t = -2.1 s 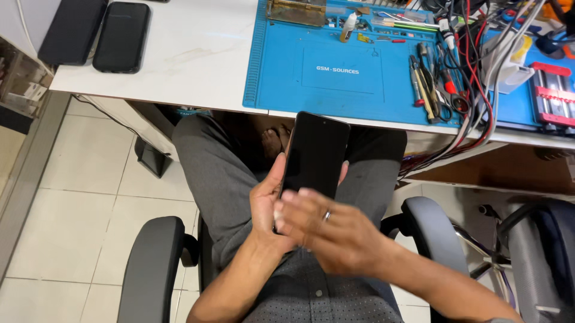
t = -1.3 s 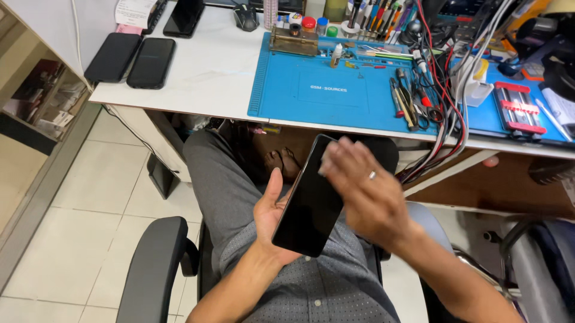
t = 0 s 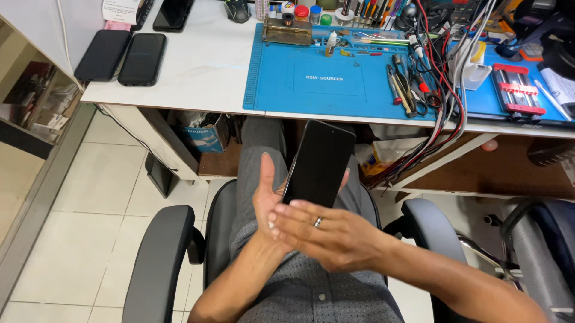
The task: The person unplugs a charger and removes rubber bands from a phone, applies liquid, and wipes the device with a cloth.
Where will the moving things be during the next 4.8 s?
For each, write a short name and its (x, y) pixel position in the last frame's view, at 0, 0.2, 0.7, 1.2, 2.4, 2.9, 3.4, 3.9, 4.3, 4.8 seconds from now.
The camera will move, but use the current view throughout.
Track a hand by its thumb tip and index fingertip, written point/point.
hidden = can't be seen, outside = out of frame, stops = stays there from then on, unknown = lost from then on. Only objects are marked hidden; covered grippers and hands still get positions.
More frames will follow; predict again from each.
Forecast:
black smartphone: (315, 179) (313, 191) (312, 191) (313, 183) (306, 184) (312, 180) (304, 174) (268, 165) (265, 162) (317, 194)
small white cloth: (273, 223) (312, 142) (310, 138) (280, 175) (313, 187) (263, 221) (273, 184) (276, 203) (270, 198) (313, 118)
left hand: (263, 162)/(346, 182) (266, 165)/(314, 158) (271, 164)/(316, 160) (264, 166)/(302, 159) (270, 178)/(309, 171) (258, 171)/(322, 190) (253, 166)/(314, 152) (249, 212)/(245, 153) (236, 196)/(240, 147) (300, 205)/(308, 153)
right hand: (317, 234)/(276, 225) (342, 171)/(306, 159) (331, 170)/(306, 157) (317, 196)/(278, 186) (344, 211)/(312, 196) (305, 243)/(266, 226) (296, 206)/(275, 189) (286, 218)/(277, 199) (285, 212)/(271, 196) (333, 136)/(310, 120)

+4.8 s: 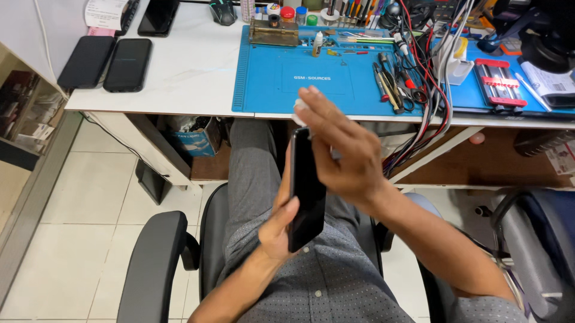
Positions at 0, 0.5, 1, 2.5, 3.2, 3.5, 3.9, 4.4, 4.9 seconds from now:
black smartphone: (307, 190) (286, 170) (293, 180) (302, 187) (292, 169) (298, 179) (285, 173) (269, 152) (282, 155)
small white cloth: (300, 115) (282, 162) (279, 125) (292, 125) (298, 133) (300, 136) (284, 180) (289, 196) (258, 198)
left hand: (291, 202)/(297, 150) (251, 166)/(294, 154) (246, 160)/(295, 157) (251, 163)/(307, 155) (245, 157)/(320, 158) (273, 175)/(303, 167) (258, 170)/(305, 154) (246, 143)/(283, 125) (257, 144)/(303, 132)
right hand: (320, 132)/(297, 116) (314, 187)/(282, 175) (298, 148)/(273, 137) (315, 149)/(286, 139) (303, 232)/(266, 223) (327, 162)/(294, 151) (324, 199)/(285, 193) (315, 206)/(289, 198) (296, 222)/(261, 210)

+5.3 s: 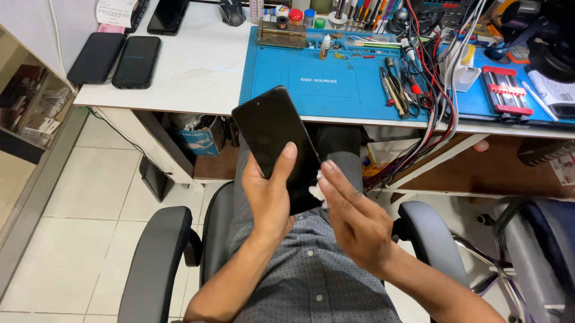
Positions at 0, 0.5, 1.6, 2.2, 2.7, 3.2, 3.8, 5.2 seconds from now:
black smartphone: (281, 150) (278, 158) (333, 193) (320, 175) (325, 176) (325, 178) (320, 180) (310, 176)
small white cloth: (318, 189) (325, 196) (322, 137) (278, 224) (281, 217) (283, 209) (296, 188) (302, 176)
left hand: (293, 151)/(292, 148) (289, 161)/(281, 152) (319, 177)/(347, 164) (261, 156)/(319, 160) (270, 158)/(307, 174) (271, 155)/(311, 177) (270, 156)/(314, 156) (272, 156)/(317, 156)
right hand: (333, 203)/(320, 186) (337, 209)/(330, 191) (343, 144)/(317, 131) (319, 233)/(283, 228) (319, 237)/(283, 227) (318, 230)/(286, 222) (327, 205)/(292, 198) (328, 194)/(298, 180)

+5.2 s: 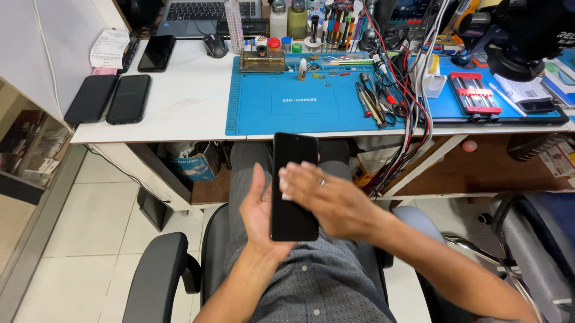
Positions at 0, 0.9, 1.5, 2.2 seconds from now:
small white cloth: (287, 188) (304, 152) (295, 174) (243, 227)
left hand: (257, 172)/(299, 168) (247, 185)/(294, 170) (237, 181)/(289, 171) (229, 166)/(298, 161)
right hand: (313, 203)/(282, 192) (305, 219)/(298, 162) (293, 238)/(283, 180) (263, 263)/(244, 234)

